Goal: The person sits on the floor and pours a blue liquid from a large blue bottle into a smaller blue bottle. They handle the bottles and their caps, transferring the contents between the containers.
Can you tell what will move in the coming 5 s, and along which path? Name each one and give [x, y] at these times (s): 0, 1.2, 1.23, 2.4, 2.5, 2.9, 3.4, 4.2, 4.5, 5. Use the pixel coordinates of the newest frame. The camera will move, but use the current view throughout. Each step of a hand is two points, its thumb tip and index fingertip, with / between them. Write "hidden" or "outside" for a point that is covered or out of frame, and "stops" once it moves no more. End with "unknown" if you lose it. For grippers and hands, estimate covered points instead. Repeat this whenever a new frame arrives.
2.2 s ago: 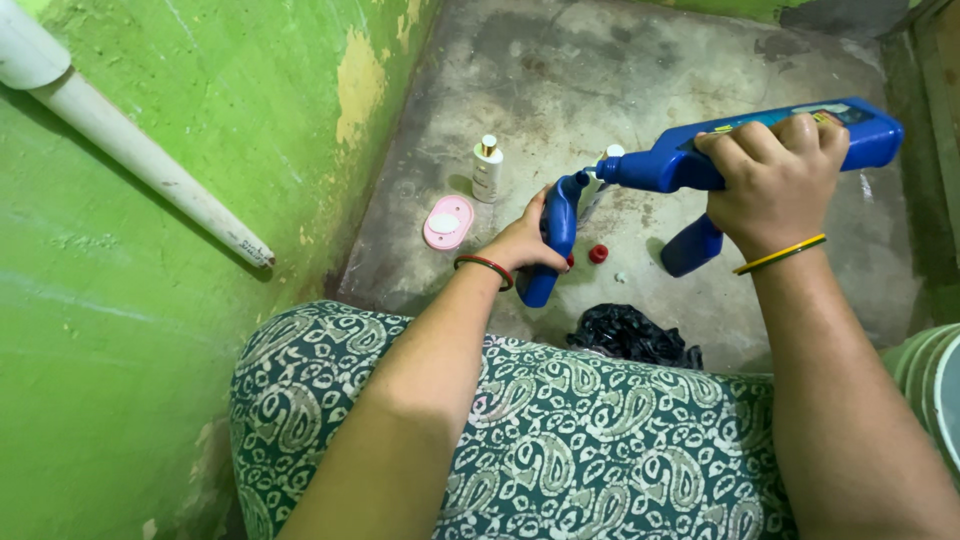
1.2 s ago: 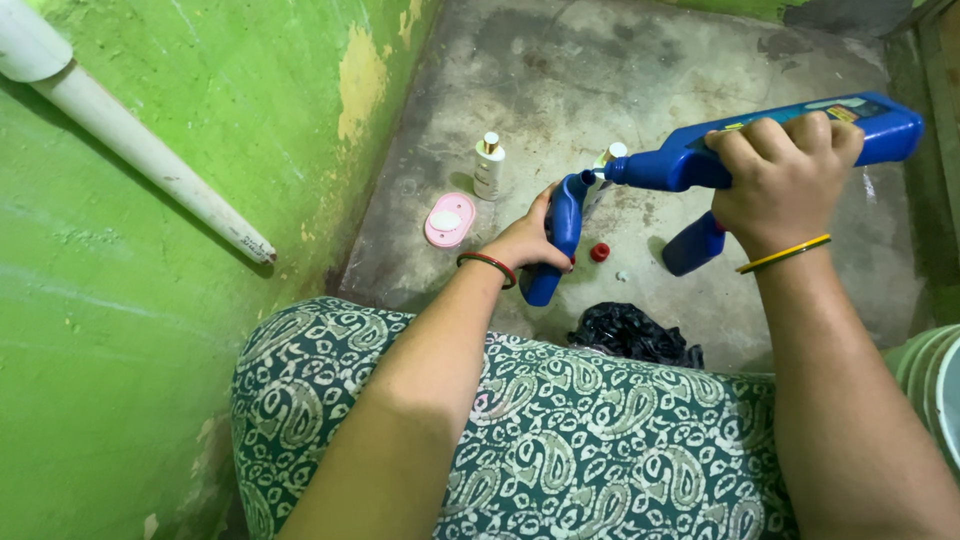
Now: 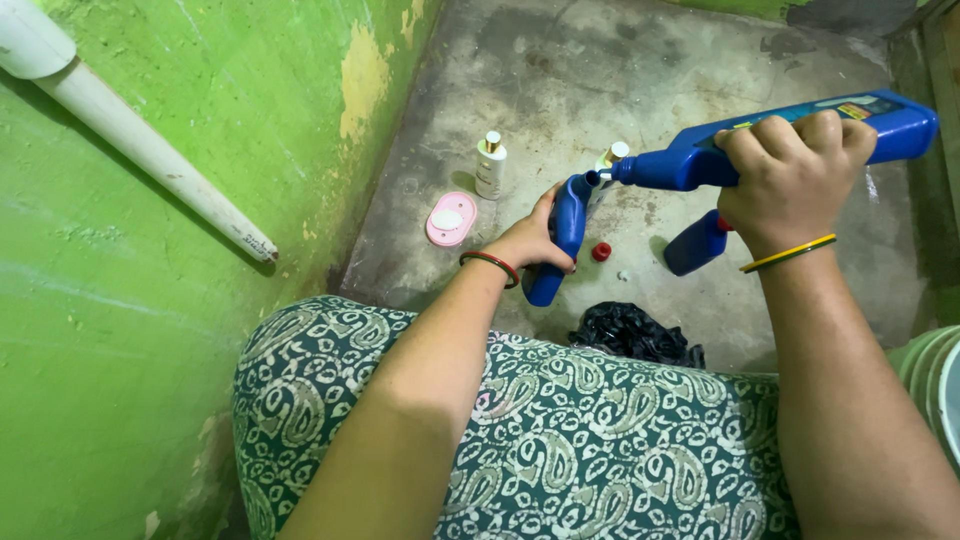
large blue bottle: [785, 141] [719, 176] [716, 177] [755, 154] [761, 151] [771, 147] [769, 148] [771, 148] [772, 149] [737, 166]
small blue angled-neck bottle: [561, 239] [571, 222] [572, 222] [563, 235] [562, 235] [561, 235] [561, 237] [562, 236] [564, 235] [569, 231]
left hand: [571, 269]/[560, 179] [582, 252]/[563, 160] [582, 251]/[562, 160] [574, 265]/[561, 171] [570, 265]/[558, 173] [569, 267]/[559, 174] [570, 268]/[559, 175] [572, 266]/[561, 173] [573, 267]/[563, 173] [578, 263]/[565, 165]
right hand: [757, 169]/[733, 160] [701, 186]/[710, 163] [697, 186]/[710, 163] [742, 172]/[723, 165] [746, 171]/[725, 164] [753, 170]/[736, 161] [753, 175]/[734, 164] [754, 174]/[736, 165] [753, 174]/[737, 165] [737, 179]/[719, 166]

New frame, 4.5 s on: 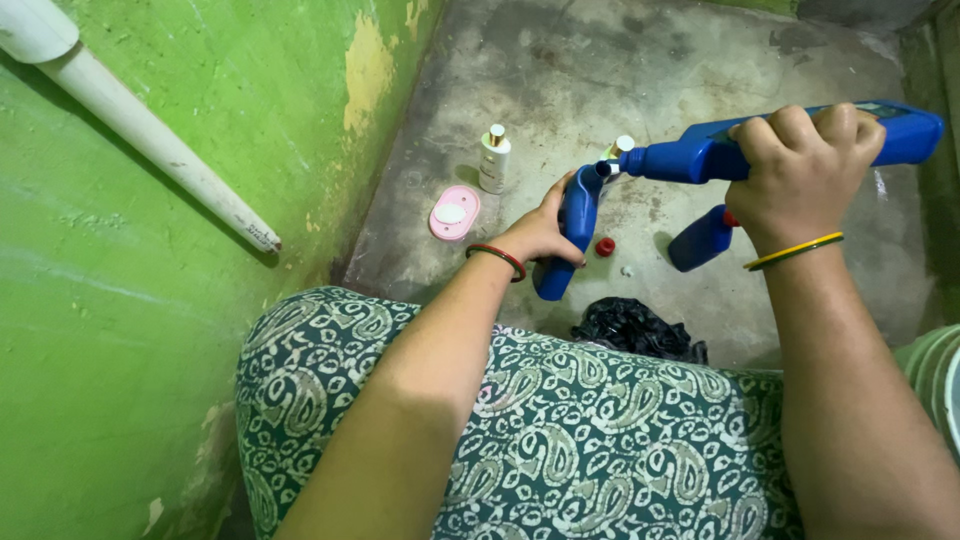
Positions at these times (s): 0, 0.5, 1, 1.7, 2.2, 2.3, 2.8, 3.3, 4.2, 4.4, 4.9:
large blue bottle: [786, 145] [749, 162] [714, 166] [750, 159] [764, 151] [767, 151] [776, 149] stops
right hand: [766, 171]/[750, 162] [749, 176]/[731, 163] [708, 189]/[742, 154] [756, 171]/[735, 163] [758, 172]/[738, 162] [759, 171]/[740, 162] [767, 173]/[751, 163] stops

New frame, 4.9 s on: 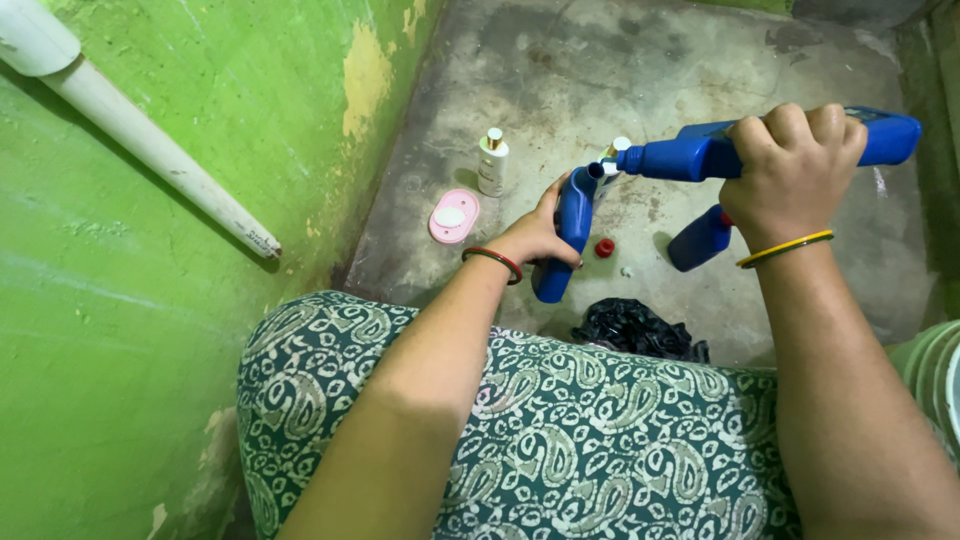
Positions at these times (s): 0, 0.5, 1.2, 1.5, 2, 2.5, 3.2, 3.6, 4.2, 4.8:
large blue bottle: [773, 147] [774, 148] [718, 177] [723, 179] [759, 160] [768, 153] stops
right hand: [760, 172]/[748, 165] [760, 171]/[747, 164] [717, 187]/[713, 166] [706, 187]/[723, 164] [756, 182]/[744, 166] [756, 178]/[746, 171] stops

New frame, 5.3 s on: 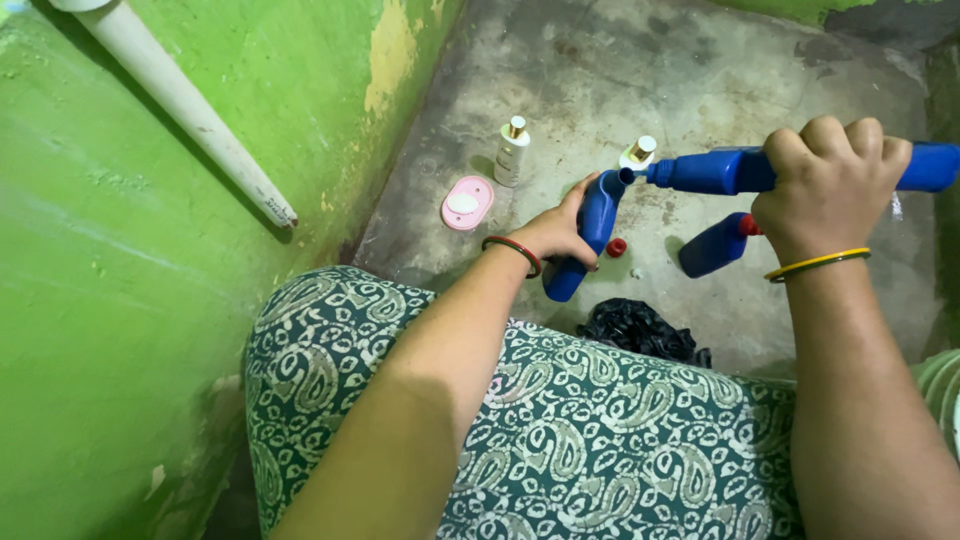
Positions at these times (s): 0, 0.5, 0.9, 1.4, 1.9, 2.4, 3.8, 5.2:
large blue bottle: [806, 168] [769, 179] [744, 199] [786, 176] [798, 172] [801, 171] [802, 173] [785, 175]
right hand: [792, 196]/[784, 187] [771, 203]/[763, 183] [701, 209]/[752, 186] [792, 197]/[777, 178] [784, 199]/[777, 188] [788, 196]/[783, 187] [789, 198]/[781, 186] [773, 193]/[765, 184]

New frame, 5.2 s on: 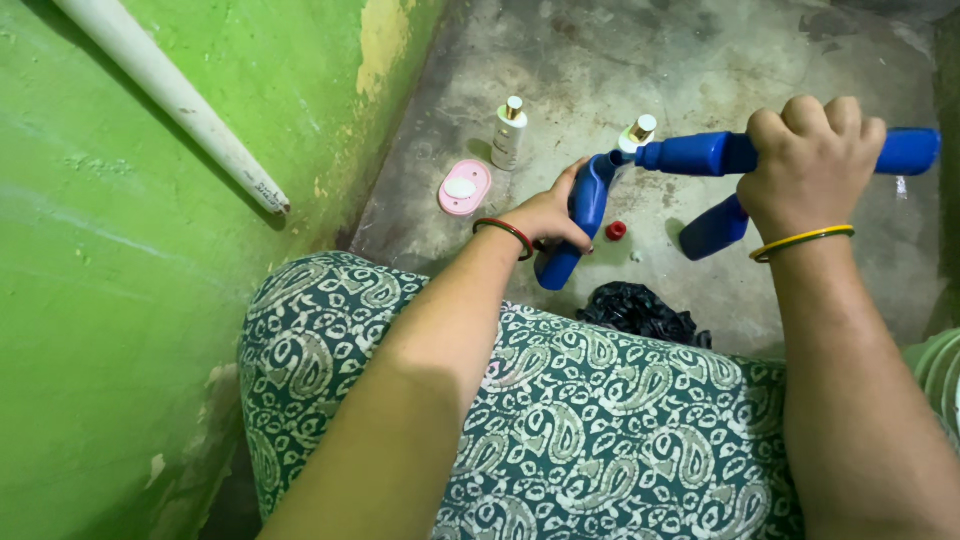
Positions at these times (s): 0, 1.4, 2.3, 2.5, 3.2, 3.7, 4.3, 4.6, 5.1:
right hand: [776, 172]/[768, 162] [778, 176]/[772, 162] [793, 172]/[781, 157] [797, 175]/[787, 162] [791, 173]/[783, 163] [790, 177]/[782, 165] [791, 179]/[781, 167] [790, 175]/[782, 165] [789, 172]/[783, 162]

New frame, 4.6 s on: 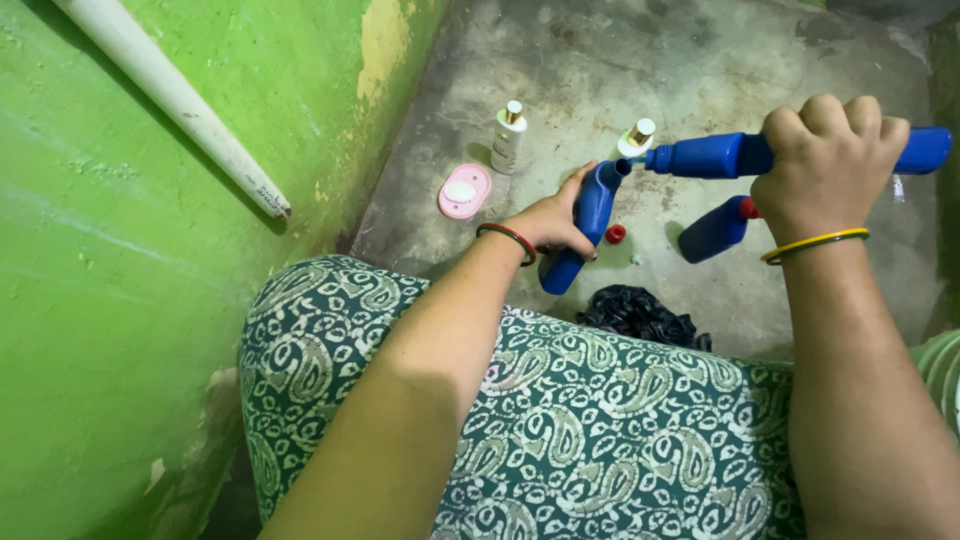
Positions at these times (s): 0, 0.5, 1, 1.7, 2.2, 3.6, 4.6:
large blue bottle: [801, 153] [805, 152] [802, 152] [669, 213] [643, 203] [586, 187] [581, 183]
small blue angled-neck bottle: [588, 225] [586, 225] [585, 227] [601, 213] [588, 195] [539, 201] [621, 186]
left hand: [590, 257]/[592, 158] [590, 256]/[589, 159] [588, 257]/[586, 160] [612, 245]/[598, 138] [604, 223]/[577, 127] [558, 218]/[516, 166] [625, 205]/[631, 155]
right hand: [791, 178]/[783, 167] [791, 174]/[785, 164] [793, 176]/[785, 164] [685, 229]/[681, 185] [638, 213]/[660, 176] [583, 205]/[612, 177] [628, 225]/[636, 173]

